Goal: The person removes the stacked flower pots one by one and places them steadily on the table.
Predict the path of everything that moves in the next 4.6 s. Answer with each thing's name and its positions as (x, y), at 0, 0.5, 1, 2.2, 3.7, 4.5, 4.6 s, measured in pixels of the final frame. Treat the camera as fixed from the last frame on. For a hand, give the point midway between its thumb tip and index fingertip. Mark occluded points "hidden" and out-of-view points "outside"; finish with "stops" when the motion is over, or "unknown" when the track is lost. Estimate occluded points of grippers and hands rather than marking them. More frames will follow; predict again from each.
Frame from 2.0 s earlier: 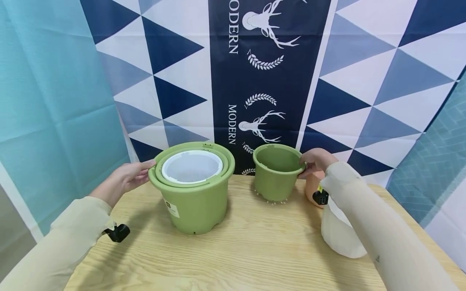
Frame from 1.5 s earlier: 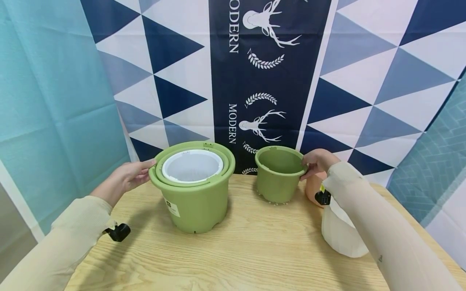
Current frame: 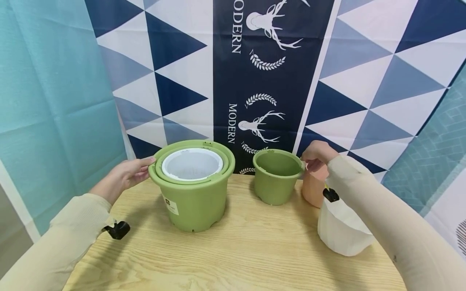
right hand: (311, 162) (298, 160) (285, 159) (255, 165) (224, 163) (226, 155) (226, 155)

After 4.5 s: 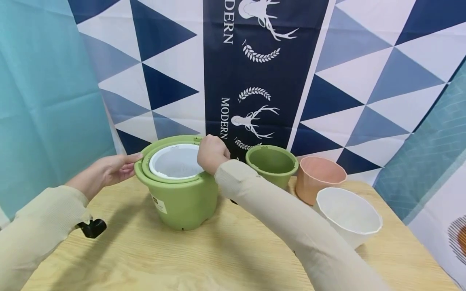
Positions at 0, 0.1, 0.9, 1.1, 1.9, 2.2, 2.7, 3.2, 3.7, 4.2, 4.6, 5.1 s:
white flower pot with yellow label: (178, 168) (179, 169) (181, 167) (185, 164) (186, 159) (187, 154) (191, 148) (191, 148) (191, 148) (192, 146) (194, 143) (197, 140)
right hand: (218, 152) (217, 152) (218, 152) (223, 151) (225, 150) (226, 146) (231, 144) (228, 149) (227, 148) (228, 147) (231, 147) (232, 149)

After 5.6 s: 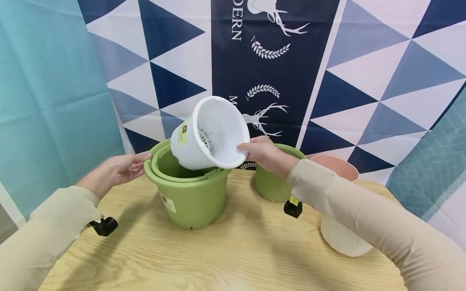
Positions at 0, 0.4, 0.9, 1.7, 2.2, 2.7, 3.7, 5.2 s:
white flower pot with yellow label: (210, 135) (216, 133) (223, 133) (237, 139) (248, 141) (253, 138) (267, 154) (281, 198)
right hand: (245, 148) (248, 150) (255, 152) (268, 153) (276, 153) (283, 152) (300, 163) (313, 185)

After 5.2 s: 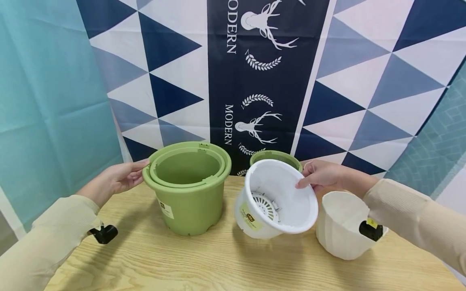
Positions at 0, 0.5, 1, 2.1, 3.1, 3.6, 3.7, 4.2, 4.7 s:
white flower pot with yellow label: (275, 200) (283, 211) (284, 219) stops
right hand: (305, 188) (307, 195) (310, 201) (317, 199) (314, 191) (291, 179) (285, 177) (256, 170) (239, 164)

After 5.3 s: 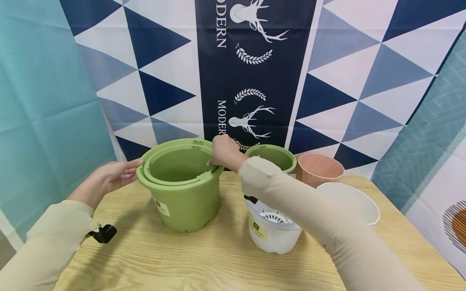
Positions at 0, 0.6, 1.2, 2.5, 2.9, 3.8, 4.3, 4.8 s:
medium green flower pot: (181, 172) (182, 172) (181, 172) (182, 171) (186, 167) (186, 163) (185, 156) hidden
right hand: (219, 159) (218, 151) (218, 151) (217, 148) (224, 149) (230, 151) (229, 145) unknown

